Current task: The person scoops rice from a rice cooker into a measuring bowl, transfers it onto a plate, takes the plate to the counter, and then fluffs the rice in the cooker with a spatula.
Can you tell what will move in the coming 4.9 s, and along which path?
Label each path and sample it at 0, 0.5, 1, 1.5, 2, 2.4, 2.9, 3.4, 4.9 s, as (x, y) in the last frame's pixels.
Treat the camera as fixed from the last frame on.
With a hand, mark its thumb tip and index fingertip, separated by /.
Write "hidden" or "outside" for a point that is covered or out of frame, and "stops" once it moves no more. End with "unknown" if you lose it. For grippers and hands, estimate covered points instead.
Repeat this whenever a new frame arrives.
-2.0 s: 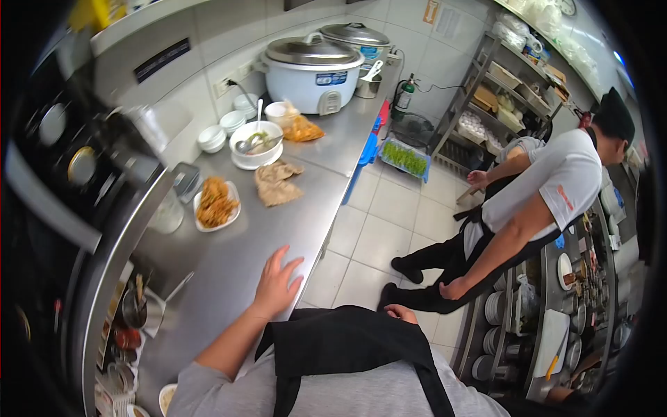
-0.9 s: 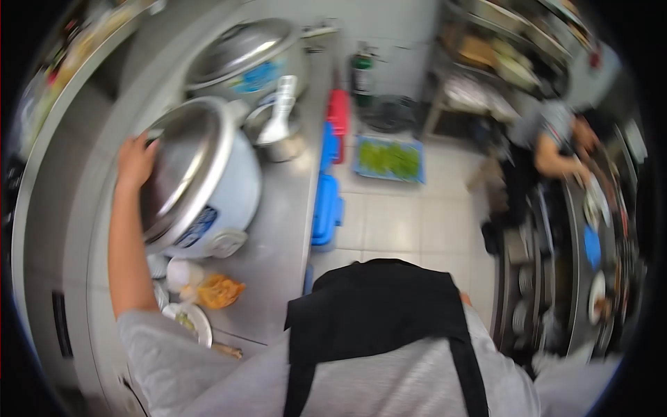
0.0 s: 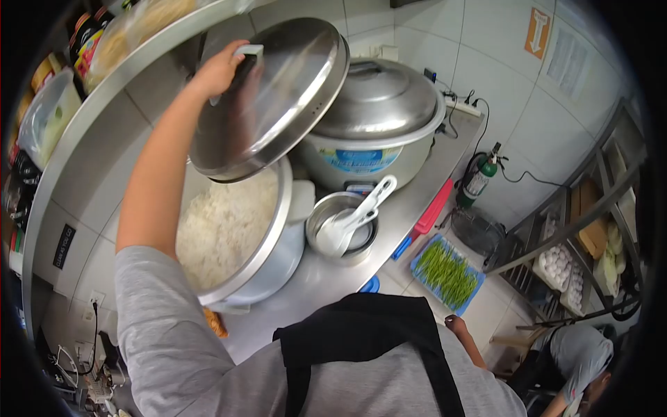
steel rice cooker lid with white handle: (269, 99) (321, 87) (316, 96) stops
left hand: (242, 53)/(246, 42) (299, 62)/(294, 53) (234, 94)/(236, 80) (143, 236)/(148, 248) (151, 248)/(155, 250) (138, 253)/(141, 249) (128, 219)/(124, 195) (354, 340)/(360, 334) outside
right hand: (444, 321)/(445, 319) (462, 334)/(463, 336) (460, 283)/(460, 281) (393, 223)/(389, 216) (399, 267)/(398, 256) (454, 352)/(455, 346) (435, 384)/(440, 379) outside outside

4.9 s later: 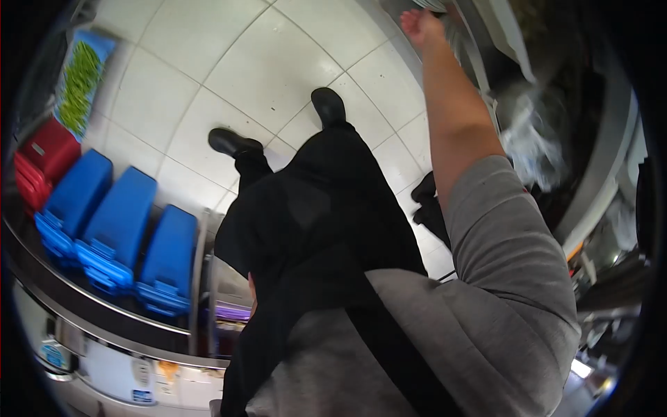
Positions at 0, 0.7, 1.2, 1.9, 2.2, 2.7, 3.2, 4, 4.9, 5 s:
white plate: hidden hidden (238, 131) (191, 359) (203, 356) (190, 369) (172, 372) stops
white plastic rice paddle: (58, 336) (58, 336) (58, 336) (58, 336) (58, 336) (64, 346) (63, 340) (61, 352) (86, 393) (89, 386)
white plastic rice paddle: (65, 340) (65, 340) (65, 340) (65, 340) (65, 340) hidden hidden (63, 363) (78, 369) (78, 369)
small metal measuring bowl: hidden hidden hidden hidden hidden (68, 347) (68, 347) (72, 358) (103, 410) (118, 398)
left hand: (252, 289)/(252, 283) (297, 274)/(299, 266) (255, 305)/(240, 300) (215, 377)/(213, 368) (222, 365)/(220, 359) (199, 375)/(210, 375) (71, 333)/(72, 328) (74, 362)/(71, 361) (109, 410)/(107, 413) (124, 401)/(121, 400)
right hand: (424, 8)/(411, 10) (437, 7)/outside (292, 135)/(297, 137) (157, 393)/(146, 385) (73, 361)/(72, 363) (60, 352)/(60, 347) (62, 344)/(60, 342) (59, 357)/(60, 355) (87, 397)/(86, 397) (91, 391)/(91, 391)

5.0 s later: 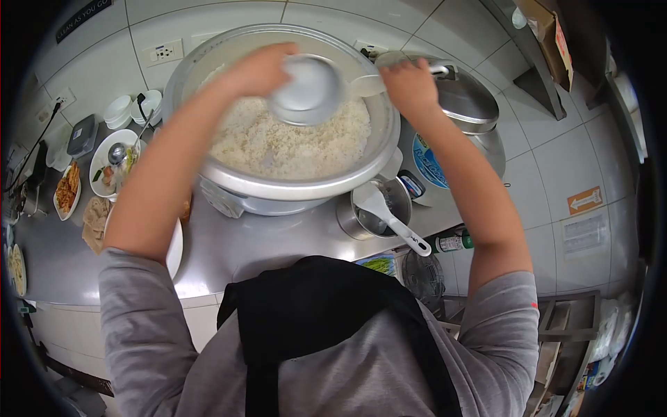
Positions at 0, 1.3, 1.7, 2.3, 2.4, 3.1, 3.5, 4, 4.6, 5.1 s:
steel rice cooker lid with white handle: (456, 94) (456, 94) (456, 94) (456, 94) (456, 94) (456, 94) (456, 94) (456, 94) (431, 89) (492, 98)
white plastic rice paddle: (386, 81) (371, 115) (335, 151) (357, 81) (352, 83) (344, 123) (347, 133) (415, 90) (433, 59) (515, 80)
small metal measuring bowl: (305, 90) (237, 70) (238, 89) (245, 75) (244, 69) (237, 73) (241, 68) (235, 80) (240, 94) (223, 104)
left hand: (286, 78)/(298, 64) (217, 59)/(224, 45) (229, 68)/(235, 56) (237, 43)/(238, 56) (230, 44)/(230, 59) (218, 50)/(225, 66) (217, 51)/(228, 68) (229, 72)/(247, 56) (220, 114)/(238, 71) (202, 105)/(209, 72)
right hand: (390, 78)/(389, 73) (333, 154)/(348, 147) (326, 149)/(327, 150) (356, 79)/(367, 81) (350, 88)/(360, 84) (335, 129)/(352, 126) (342, 137)/(357, 136) (424, 104)/(421, 87) (448, 68)/(439, 59) (519, 93)/(517, 81)

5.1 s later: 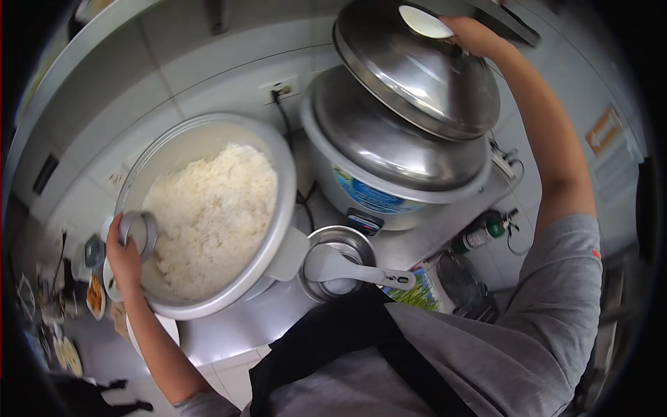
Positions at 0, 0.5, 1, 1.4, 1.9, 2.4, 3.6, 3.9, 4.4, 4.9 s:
steel rice cooker lid with white handle: (417, 68) (522, 128) (480, 98) (415, 74) (412, 77) (285, 131) (181, 284) stops
steel rice cooker lid with black handle: (391, 136) (391, 136) (391, 136) (391, 136) (391, 136) (391, 136) (402, 125) (405, 125) (267, 153) (217, 174)
white plastic rice paddle: (436, 25) (545, 101) (484, 59) (407, 39) (409, 39) (229, 86) (394, 72) (394, 75) (222, 89) (211, 80)
small metal measuring bowl: (138, 235) (127, 234) (171, 249) (177, 276) (194, 262) (172, 309) (164, 283) (154, 375) outside outside
left hand: (126, 241)/(119, 216) (118, 238)/(108, 216) (160, 257)/(141, 235) (170, 283)/(150, 282) (184, 277)/(171, 278) (176, 325)/(164, 317) (153, 307)/(142, 299) (164, 387)/(159, 371) outside outside
right hand: (448, 39)/(437, 26) (549, 117)/(549, 115) (496, 71)/(495, 64) (415, 47)/(417, 45) (419, 44)/(411, 38) (252, 61)/(239, 61) (407, 89)/(402, 74) (411, 88)/(405, 77) (249, 97)/(247, 83) (218, 106)/(241, 76)

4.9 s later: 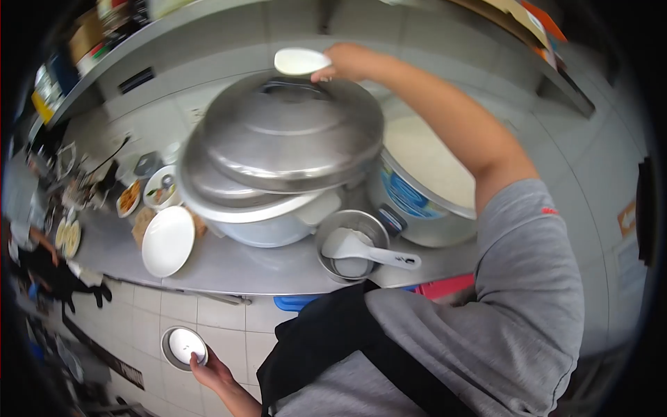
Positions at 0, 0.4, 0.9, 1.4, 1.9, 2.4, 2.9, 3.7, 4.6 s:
white plastic rice paddle: (313, 63) (456, 140) (464, 173) (480, 166) (472, 162) (484, 190) (465, 132) (488, 128) (466, 133)
small metal measuring bowl: (184, 347) (213, 283) (415, 164) (434, 149) (440, 144) (449, 133) (449, 136) (444, 130) (450, 135)
left hand: (191, 353)/(191, 346) (216, 289)/(216, 282) (403, 153)/(398, 150) (434, 129)/(424, 128) (429, 124)/(428, 130) (439, 112)/(432, 108) (435, 112)/(429, 113) (430, 111)/(429, 108) (433, 115)/(432, 115)
right hand: (312, 80)/(334, 69) (466, 140)/(468, 139) (475, 173)/(479, 175) (490, 159)/(494, 164) (486, 159)/(485, 157) (490, 186)/(493, 192) (479, 163)/(477, 141) (495, 136)/(491, 147) (483, 157)/(478, 146)

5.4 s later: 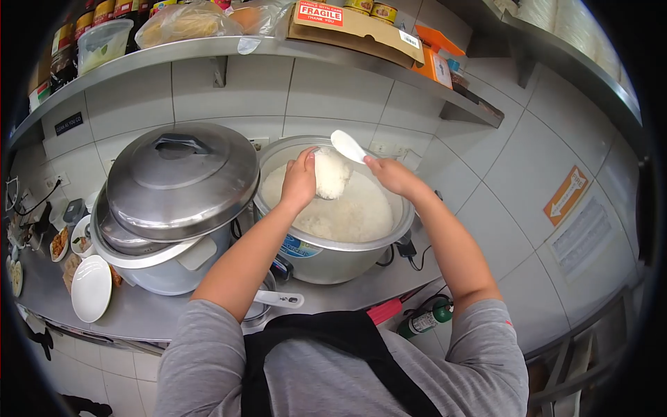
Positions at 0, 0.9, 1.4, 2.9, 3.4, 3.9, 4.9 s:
steel rice cooker lid with black handle: (182, 179) (182, 179) (182, 179) (182, 179) (157, 241) (205, 212) (227, 218)
white plastic rice paddle: (356, 152) (337, 169) (337, 181) (378, 181) (89, 261) (148, 168) (164, 186)
small metal measuring bowl: (327, 173) (328, 175) (325, 180) (97, 258) (75, 297) (72, 297) (88, 292)
left hand: (310, 155)/(313, 148) (314, 152)/(309, 139) (307, 162)/(304, 154) (83, 266)/(97, 252) (64, 299)/(68, 291) (60, 302)/(64, 294) (99, 306)/(96, 292)
right hand: (365, 159)/(370, 176) (344, 176)/(356, 193) (344, 192)/(362, 197) (385, 205)/(381, 205) (104, 277)/(89, 243) (151, 177)/(153, 168) (162, 202)/(170, 184)

